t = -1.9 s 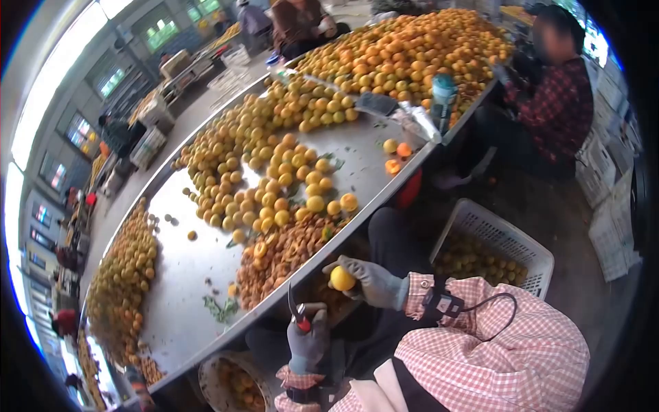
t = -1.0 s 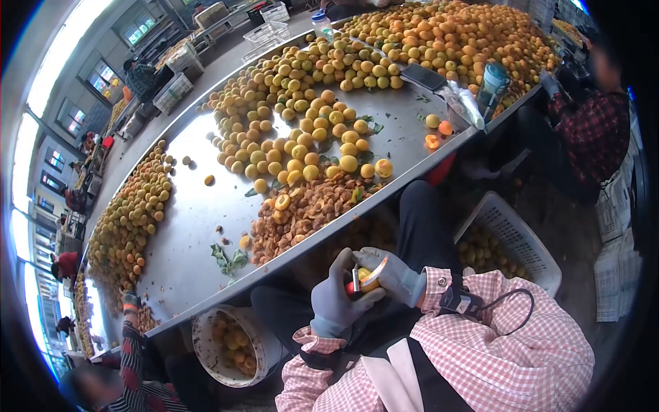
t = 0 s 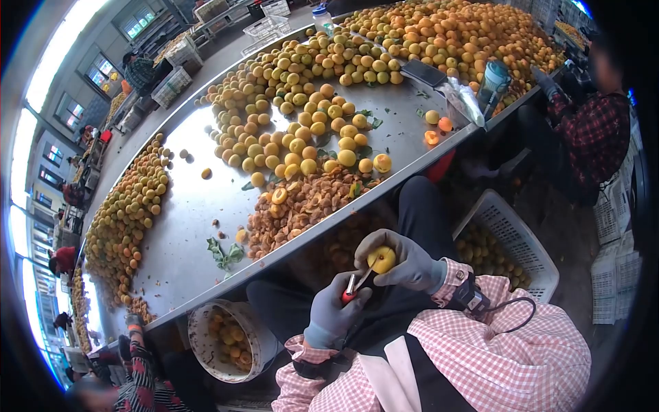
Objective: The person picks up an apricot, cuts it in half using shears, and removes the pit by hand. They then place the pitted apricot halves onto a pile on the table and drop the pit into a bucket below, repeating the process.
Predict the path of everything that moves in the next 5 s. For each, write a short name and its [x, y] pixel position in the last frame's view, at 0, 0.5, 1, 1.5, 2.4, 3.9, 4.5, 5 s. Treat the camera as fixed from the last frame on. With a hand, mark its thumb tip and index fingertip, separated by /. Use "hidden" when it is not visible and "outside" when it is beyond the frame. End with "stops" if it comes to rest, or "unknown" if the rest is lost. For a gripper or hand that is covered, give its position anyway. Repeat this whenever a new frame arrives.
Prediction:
red-handled curved knife: [356, 285] [361, 297] [355, 287] [356, 279] [355, 277] [341, 273] [304, 238] [307, 237]
yellow apricot: [382, 260] [383, 276] [370, 266] [365, 257] [374, 270] [360, 259] [363, 232] [358, 242]
left hand: [370, 293]/[359, 275] [368, 304]/[369, 295] [370, 289]/[369, 277] [368, 284]/[366, 281] [377, 282]/[354, 253] [363, 260]/[356, 235] [315, 234]/[343, 229] [315, 241]/[311, 231]
right hand: [376, 286]/[363, 250] [386, 307]/[369, 276] [369, 290]/[353, 261] [377, 249]/[354, 241] [367, 246]/[362, 254] [368, 232]/[359, 249] [365, 196]/[353, 212] [362, 230]/[346, 234]

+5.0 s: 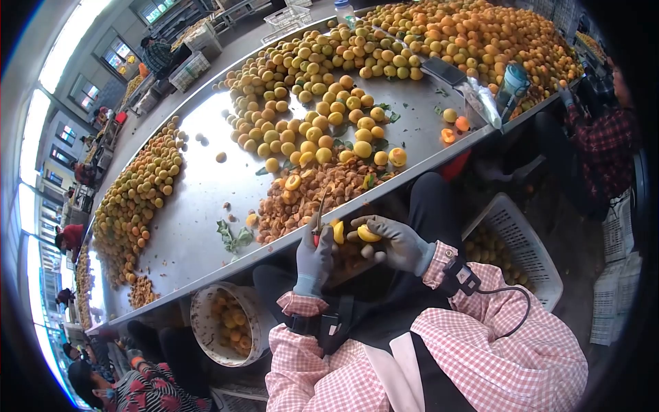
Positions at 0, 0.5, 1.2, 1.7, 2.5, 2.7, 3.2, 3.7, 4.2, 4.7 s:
red-handled curved knife: [318, 225] [313, 239] [335, 237] [333, 245] [330, 239] [363, 246] [356, 263] [346, 255] [355, 251] [338, 255]
yellow apricot: [369, 233] [378, 225] [359, 248] [361, 258] [365, 244] [366, 249] [362, 256] [356, 254] [363, 253] [362, 268]
left hand: [326, 228]/[322, 219] [326, 241]/[322, 227] [352, 243]/[349, 227] [355, 246]/[359, 234] [346, 246]/[319, 223] [377, 267]/[344, 228] [381, 269]/[356, 232] [360, 256]/[357, 237] [358, 257]/[355, 239] [352, 253]/[362, 245]
right hand: [373, 220]/[357, 223] [375, 214]/[367, 219] [367, 229]/[355, 234] [364, 240]/[353, 246] [374, 222]/[359, 232] [370, 233]/[356, 235] [369, 239]/[362, 244] [365, 248]/[358, 249] [363, 255]/[362, 255] [363, 266]/[362, 270]

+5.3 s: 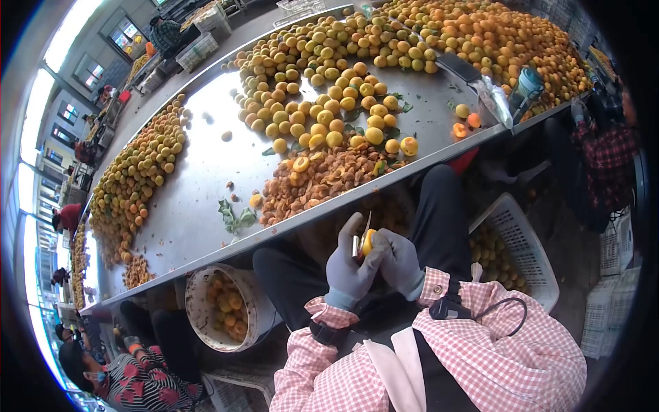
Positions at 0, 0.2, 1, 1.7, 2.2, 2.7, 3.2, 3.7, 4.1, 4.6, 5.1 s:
red-handled curved knife: [361, 242] [359, 251] [343, 233] [320, 248] [322, 248] [325, 249] [302, 233] [326, 220] [338, 219] [323, 221] [326, 243]
yellow apricot: [369, 242] [373, 236] [370, 236] [370, 210] [244, 268] hidden hidden hidden hidden hidden hidden
blemished yellow-orange apricot: [409, 146] [409, 146] [409, 146] [409, 146] [409, 146] [409, 146] [409, 146] [409, 146] [408, 141] [380, 164] [342, 213]
left hand: [375, 244]/[356, 219] [372, 241]/[371, 223] [355, 232]/[373, 224] [329, 247]/[350, 242] [353, 251]/[358, 259] [338, 255]/[344, 252] [320, 239]/[335, 232] [340, 227]/[349, 224] [349, 224]/[354, 221] [339, 222]/[340, 213] [325, 237]/[311, 217]
right hand: [376, 237]/[371, 247] [377, 241]/[375, 245] [378, 233]/[369, 235] [376, 201]/[365, 201] [257, 263]/[249, 259] [333, 246]/[326, 249] [398, 211]/[389, 211] [387, 129]/[386, 120] [398, 139]/[403, 135] [369, 175]/[369, 158] [336, 229]/[331, 200]

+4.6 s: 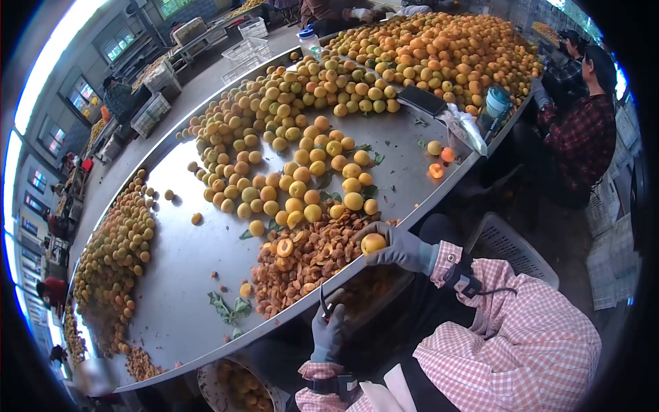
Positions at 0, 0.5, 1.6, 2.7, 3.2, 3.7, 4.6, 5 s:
red-handled curved knife: [324, 306] [338, 335] outside [244, 408] outside outside outside outside
blemished yellow-orange apricot: [373, 244] [348, 308] [272, 410] outside outside outside outside outside
left hand: [342, 305]/[339, 293] [336, 329]/[317, 315] [286, 408]/[264, 404] [254, 405]/[255, 405] outside outside outside outside
right hand: [365, 260]/[359, 237] [348, 325]/[333, 294] outside/[261, 402] outside outside/[261, 404] outside outside/[256, 408] outside/[265, 408]

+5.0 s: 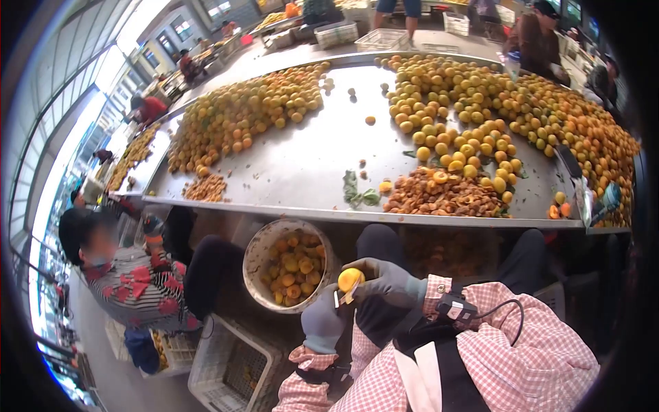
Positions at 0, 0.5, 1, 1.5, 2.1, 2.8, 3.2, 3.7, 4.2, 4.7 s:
red-handled curved knife: [344, 296] [309, 272] [298, 282] [378, 231] [452, 227] [473, 274] [467, 282] [464, 281] [464, 261] [481, 277]
blemished yellow-orange apricot: [351, 280] [357, 299] [448, 231] [525, 200] [520, 212] [507, 255] [505, 260] [502, 263] [500, 261] [500, 271]
left hand: [346, 299]/[337, 286] [307, 280]/[301, 276] [298, 267]/[306, 275] [376, 223]/[393, 226] [466, 235]/[469, 239] [480, 279]/[477, 272] [473, 288]/[473, 280] [473, 290]/[470, 284] [474, 276]/[469, 267] [484, 288]/[480, 274]
right hand: [356, 291]/[346, 271] [366, 306]/[349, 280] [461, 220]/[441, 223] [522, 199]/[525, 191] [516, 220]/[513, 196] [505, 269]/[496, 239] [505, 271]/[495, 246] [499, 274]/[494, 252] [499, 260]/[492, 247] [494, 286]/[492, 258]

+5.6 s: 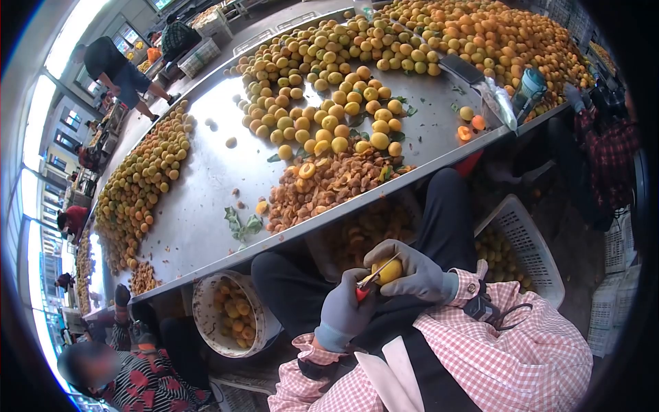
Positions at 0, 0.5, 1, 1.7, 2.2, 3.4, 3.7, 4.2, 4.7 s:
red-handled curved knife: [371, 280] [373, 288] [365, 259] [367, 270] [367, 268] [369, 281] [374, 290] [373, 292] [376, 277]
blemished yellow-orange apricot: [387, 271] [389, 274] [376, 262] [382, 276] [385, 271] [406, 254] [406, 261] [403, 265] [401, 258]
left hand: [374, 288]/[365, 274] [381, 295]/[372, 277] [383, 284]/[372, 256] [382, 292]/[375, 275] [387, 290]/[387, 272] [378, 293]/[368, 271] [380, 300]/[373, 282] [379, 298]/[368, 284] [379, 292]/[368, 278]
right hand: [384, 294]/[371, 259] [384, 297]/[372, 263] [371, 281]/[360, 248] [371, 298]/[374, 268] [371, 286]/[376, 263] [407, 274]/[386, 234] [404, 289]/[388, 245] [393, 291]/[384, 255] [388, 279]/[383, 250]

